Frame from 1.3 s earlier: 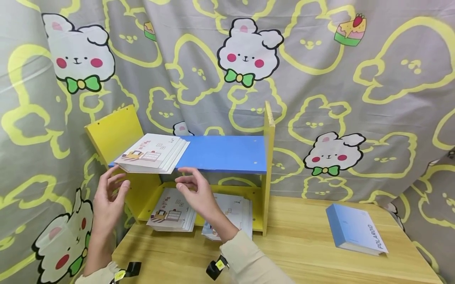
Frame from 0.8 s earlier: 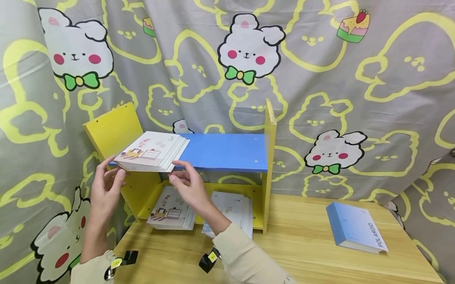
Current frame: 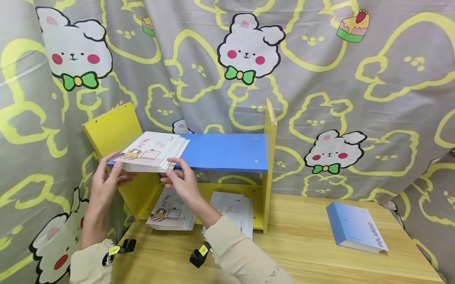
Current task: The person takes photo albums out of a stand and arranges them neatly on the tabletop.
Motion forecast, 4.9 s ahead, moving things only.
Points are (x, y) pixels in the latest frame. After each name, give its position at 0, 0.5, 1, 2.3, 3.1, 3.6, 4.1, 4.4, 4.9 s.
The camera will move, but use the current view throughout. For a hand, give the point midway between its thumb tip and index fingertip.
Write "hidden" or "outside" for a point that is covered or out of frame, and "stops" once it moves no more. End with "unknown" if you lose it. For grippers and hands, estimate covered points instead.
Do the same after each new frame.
white photo album with armchair and dresser picture: (151, 151) (151, 151) (152, 152) (150, 161) (158, 165) (163, 165) (164, 167) (169, 169) (181, 169)
left hand: (118, 158) (123, 157) (122, 159) (122, 176) (128, 182) (133, 186) (136, 191) (141, 192) (153, 192)
right hand: (165, 164) (167, 163) (166, 166) (172, 177) (178, 181) (185, 180) (189, 184) (195, 186) (207, 189)

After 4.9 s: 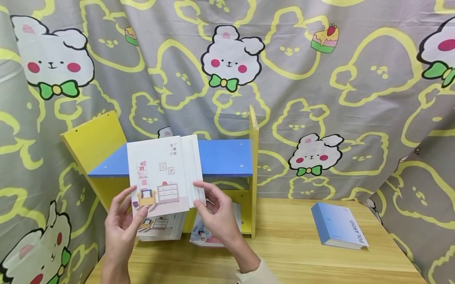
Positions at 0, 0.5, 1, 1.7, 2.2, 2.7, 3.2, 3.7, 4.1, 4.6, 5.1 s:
white photo album with armchair and dresser picture: (166, 175) (173, 177) (187, 178) (200, 180) (211, 181) (228, 179) (248, 174) (259, 172) (267, 171) (275, 170) (279, 170)
left hand: (138, 200) (145, 200) (158, 201) (171, 202) (181, 204) (199, 199) (218, 194) (231, 191) (238, 190) (246, 190) (249, 190)
right hand: (193, 194) (201, 197) (214, 201) (230, 203) (241, 206) (258, 205) (277, 202) (289, 199) (297, 199) (306, 198) (310, 198)

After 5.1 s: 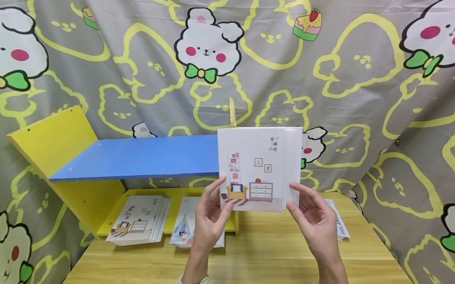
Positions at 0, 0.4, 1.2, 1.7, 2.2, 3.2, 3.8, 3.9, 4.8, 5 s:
white photo album with armchair and dresser picture: (259, 169) (262, 168) (268, 170) (269, 170) (275, 171) (279, 172) stops
left hand: (227, 192) (229, 194) (235, 194) (237, 194) (243, 196) (250, 196) stops
right hand: (292, 197) (295, 197) (302, 197) (304, 197) (308, 197) stops

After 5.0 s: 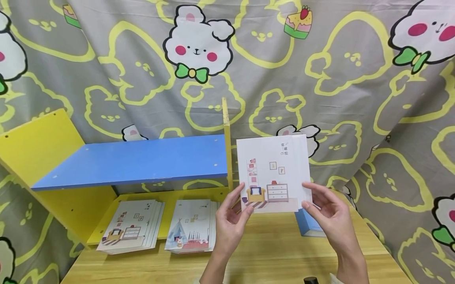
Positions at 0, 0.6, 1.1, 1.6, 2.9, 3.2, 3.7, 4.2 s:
white photo album with armchair and dresser picture: (274, 174) (273, 174) (273, 175) (273, 176) (273, 178) (273, 179) (271, 181) (272, 187)

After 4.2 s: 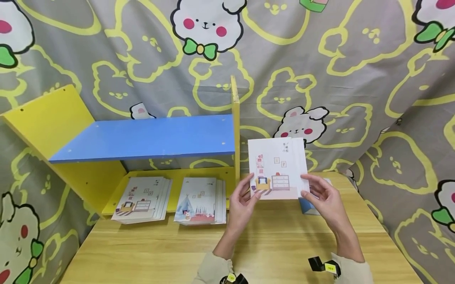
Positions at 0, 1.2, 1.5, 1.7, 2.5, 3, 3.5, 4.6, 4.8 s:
white photo album with armchair and dresser picture: (278, 169) (274, 176) (274, 178) (274, 181) (273, 187) (272, 190) (272, 192) stops
left hand: (258, 185) (255, 190) (256, 192) (257, 193) (257, 199) (256, 201) stops
right hand: (304, 185) (298, 191) (298, 192) (298, 193) (295, 198) (294, 201) (294, 203) stops

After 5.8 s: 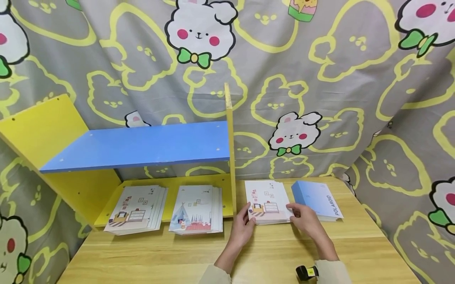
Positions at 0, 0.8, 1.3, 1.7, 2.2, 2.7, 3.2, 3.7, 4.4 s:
left hand: (253, 212) (254, 218) (250, 222) (243, 221) (233, 222) (217, 216) (201, 213) (188, 211) (171, 210)
right hand: (291, 214) (287, 209) (283, 206) (278, 208) (268, 210) (259, 211) (251, 212) (244, 213) (237, 217)

